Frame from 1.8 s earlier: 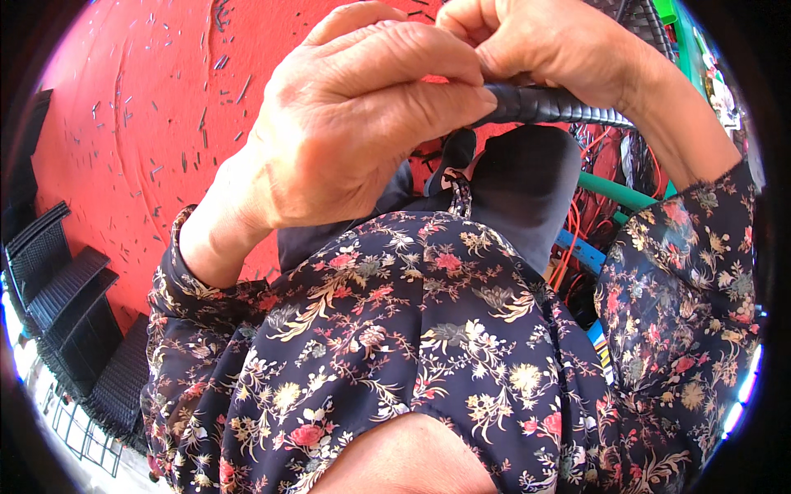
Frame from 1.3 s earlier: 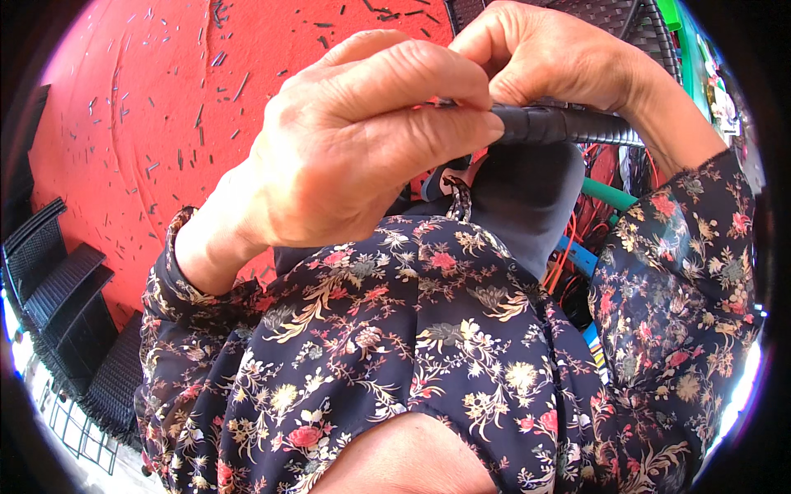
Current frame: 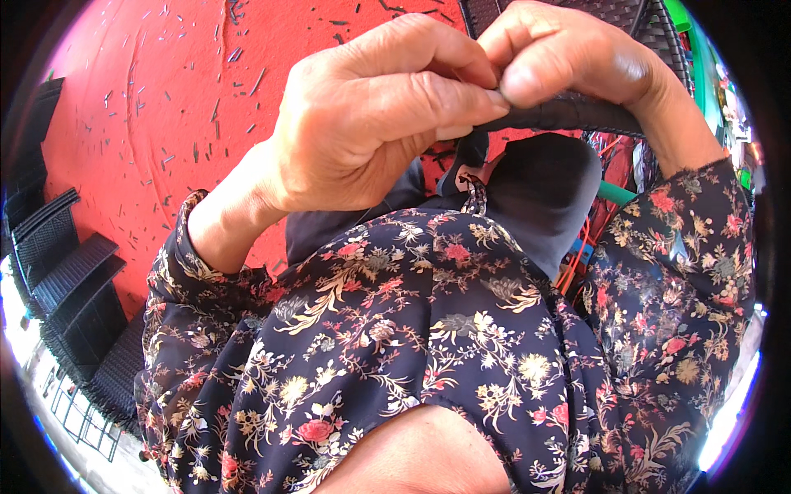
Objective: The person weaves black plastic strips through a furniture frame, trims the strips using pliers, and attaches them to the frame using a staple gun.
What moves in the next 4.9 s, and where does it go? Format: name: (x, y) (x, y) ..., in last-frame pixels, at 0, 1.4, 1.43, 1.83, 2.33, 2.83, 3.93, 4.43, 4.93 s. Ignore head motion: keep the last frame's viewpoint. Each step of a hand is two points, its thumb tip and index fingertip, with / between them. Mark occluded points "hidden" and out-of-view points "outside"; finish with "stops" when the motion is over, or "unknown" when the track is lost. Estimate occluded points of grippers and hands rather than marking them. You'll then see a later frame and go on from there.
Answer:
black woven wicker chair: (556, 114) (516, 96) (515, 97) (513, 108) (476, 111) (478, 95) (454, 72) (460, 75) (462, 78)
left hand: (475, 131)/(494, 103) (461, 72)/(487, 65) (463, 73)/(488, 66) (465, 88)/(491, 81) (465, 87)/(485, 75) (445, 34)/(467, 24) (457, 12)/(456, 4) (461, 12)/(460, 12) (450, 14)/(467, 6)
right hand: (502, 117)/(475, 118) (501, 59)/(455, 42) (503, 59)/(455, 43) (522, 64)/(441, 23) (490, 109)/(447, 13) (464, 70)/outside (462, 28)/(459, 15) (474, 44)/(470, 17) (471, 37)/(458, 29)

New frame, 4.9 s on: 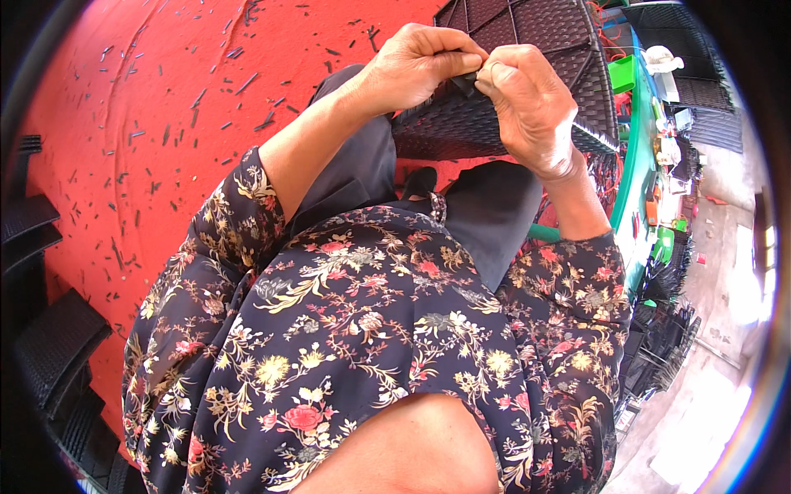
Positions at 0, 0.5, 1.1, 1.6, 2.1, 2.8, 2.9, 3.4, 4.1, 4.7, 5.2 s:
black woven wicker chair: (467, 119) (482, 119) (479, 120) (466, 122) (541, 133) (551, 135) (554, 133) (555, 132) (558, 141) (524, 114) (523, 118)
gray pneumatic staple gun: hidden hidden (606, 300) (606, 300) (606, 300) (606, 300) (606, 300) (606, 300) (606, 300) (587, 284) (601, 283)
left hand: (472, 64)/(486, 61) (465, 76)/(460, 51) (459, 67)/(456, 71) (422, 59)/(419, 55) (485, 44)/(481, 43) (557, 40)/(553, 41) (555, 34)/(551, 34) (560, 29)/(554, 28) (556, 37)/(553, 34) (542, 31)/(539, 30) (550, 48)/(545, 43)
right hand: (485, 87)/(481, 77) (478, 65)/(476, 56) (497, 91)/(510, 69) (522, 102)/(536, 91) (460, 102)/(497, 77) (491, 74)/(552, 63) (489, 79)/(549, 67) (511, 63)/(553, 56) (510, 89)/(554, 79) (580, 283)/(599, 300) (580, 285)/(594, 291)

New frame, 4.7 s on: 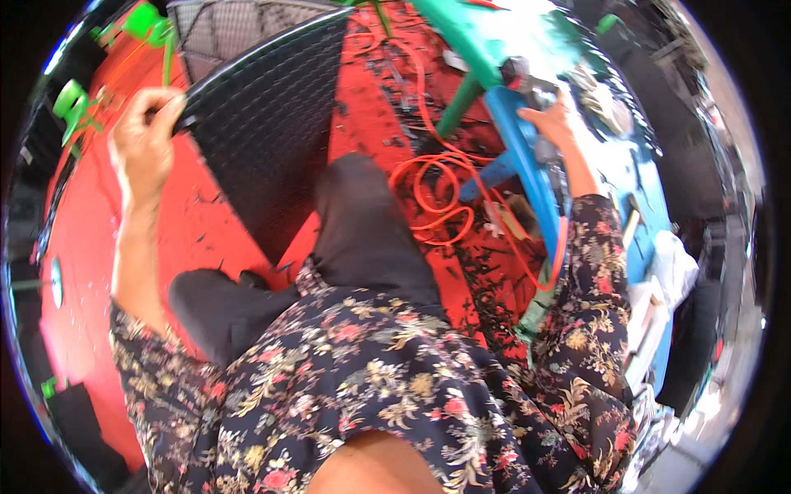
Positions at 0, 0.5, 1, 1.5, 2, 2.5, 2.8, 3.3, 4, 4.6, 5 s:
black woven wicker chair: (272, 123) (266, 133) (263, 128) (240, 145) (236, 149) (236, 151) (238, 150) (238, 149) (236, 143) (239, 148) (263, 122)
gray pneumatic staple gun: (539, 109) (545, 93) (363, 114) (352, 131) (352, 135) (363, 134) (363, 134) (370, 126) (358, 121) (362, 129) (387, 105)
left hand: (191, 92)/(191, 94) (205, 90)/(202, 92) (213, 76)/(211, 83) (201, 79)/(200, 88) (201, 85)/(198, 99) (202, 83)/(202, 93) (203, 84)/(201, 93) (208, 98)/(198, 108) (216, 105)/(209, 105) (215, 113)/(205, 123) (229, 108)/(216, 124)
right hand: (535, 116)/(568, 103) (536, 116)/(553, 104) (366, 183)/(356, 154) (352, 221)/(341, 202) (349, 202)/(344, 177) (356, 206)/(344, 185) (359, 199)/(345, 176) (392, 154)/(361, 149) (368, 176)/(339, 177) (373, 182)/(344, 174) (365, 185)/(366, 174)

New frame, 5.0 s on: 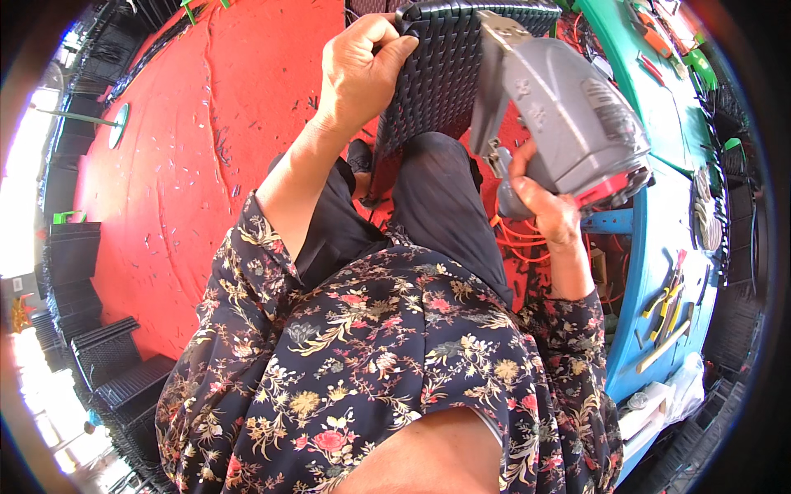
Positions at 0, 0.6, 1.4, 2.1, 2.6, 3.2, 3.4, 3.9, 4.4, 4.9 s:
black woven wicker chair: (442, 74) (451, 69) (464, 66) (445, 56) (406, 60) (392, 73) (395, 75) (412, 76) (405, 73) (399, 81)
gray pneumatic staple gun: (566, 123) (588, 154) (566, 170) (667, 175) (652, 175) stops
yellow utility knife: (674, 314) (674, 314) (674, 314) (674, 314) (692, 288) (703, 269) (647, 198) (678, 231) hidden hidden
left hand: (413, 44)/(392, 53) (410, 45)/(385, 53) outside (310, 21)/(311, 26) (270, 28)/(275, 21) (327, 34)/(326, 35) (332, 33)/(330, 35) (283, 46)/(292, 49) (274, 51)/(275, 60) (295, 54)/(305, 45)
right hand: (514, 183)/(516, 171) (555, 200)/(554, 187) (533, 202)/(533, 192) (653, 182)/(684, 166) (672, 238)/(689, 248) (693, 268)/(700, 263) (646, 210)/(648, 177) (662, 223)/(676, 217) (647, 268)/(667, 271) (663, 279)/(665, 278)

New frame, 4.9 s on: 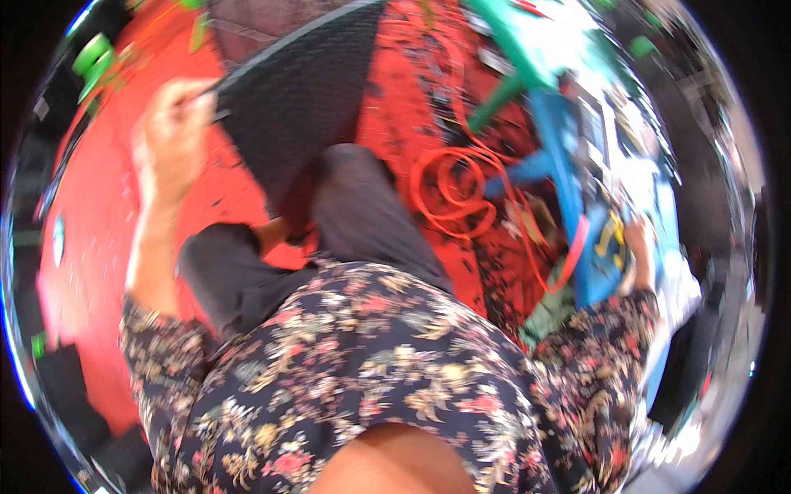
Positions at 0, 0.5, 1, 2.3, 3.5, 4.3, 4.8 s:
black woven wicker chair: (297, 99) (274, 109) (284, 104) (275, 116) (293, 109) (291, 108) (294, 101)
metal scissors with pink ribbon: (622, 207) (666, 166) (395, 2) (393, 2) (286, 57) outside (313, 16)
left hand: (200, 97)/(208, 85) (218, 87)/(214, 97) (230, 86)/(227, 96) (246, 80)/(241, 96) (246, 85)/(244, 98) (242, 78)/(238, 85) (248, 77)/(246, 79)
right hand: (624, 226)/(626, 224) (666, 176)/(666, 159) outside outside (166, 26)/(186, 35) outside outside

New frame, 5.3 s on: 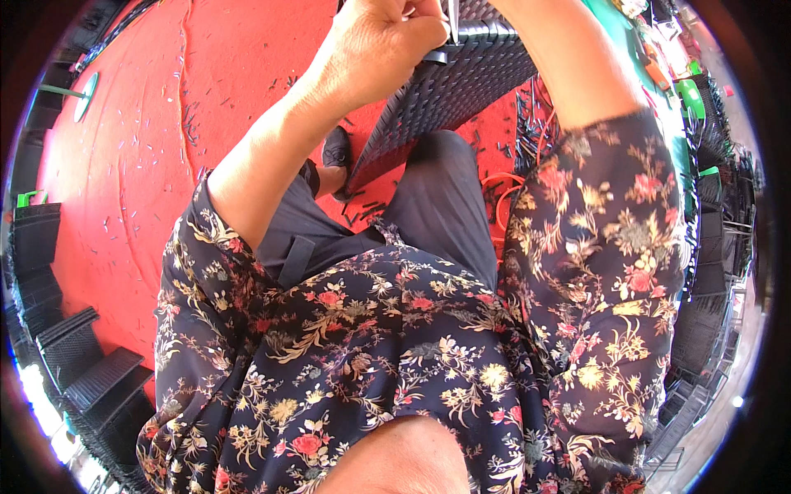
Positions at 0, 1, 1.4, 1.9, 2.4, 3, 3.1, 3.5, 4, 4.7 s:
black woven wicker chair: (457, 84) (425, 91) (437, 94) (450, 80) (446, 82) (444, 81) (441, 81) (445, 82) (426, 95) (484, 47)
metal scissors with pink ribbon: (454, 17) (477, 34) (487, 42) (509, 146) (600, 58) (468, 7) (463, 6) (496, 39) (455, 50) (452, 105)
left hand: (436, 32)/(427, 33) (409, 31)/(409, 32) (421, 31)/(420, 34) (408, 29)/(399, 31) (413, 29)/(406, 32) (417, 32)/(408, 33) (419, 30)/(410, 33) (424, 30)/(409, 33) (411, 28)/(405, 30) (427, 69)/(413, 39)

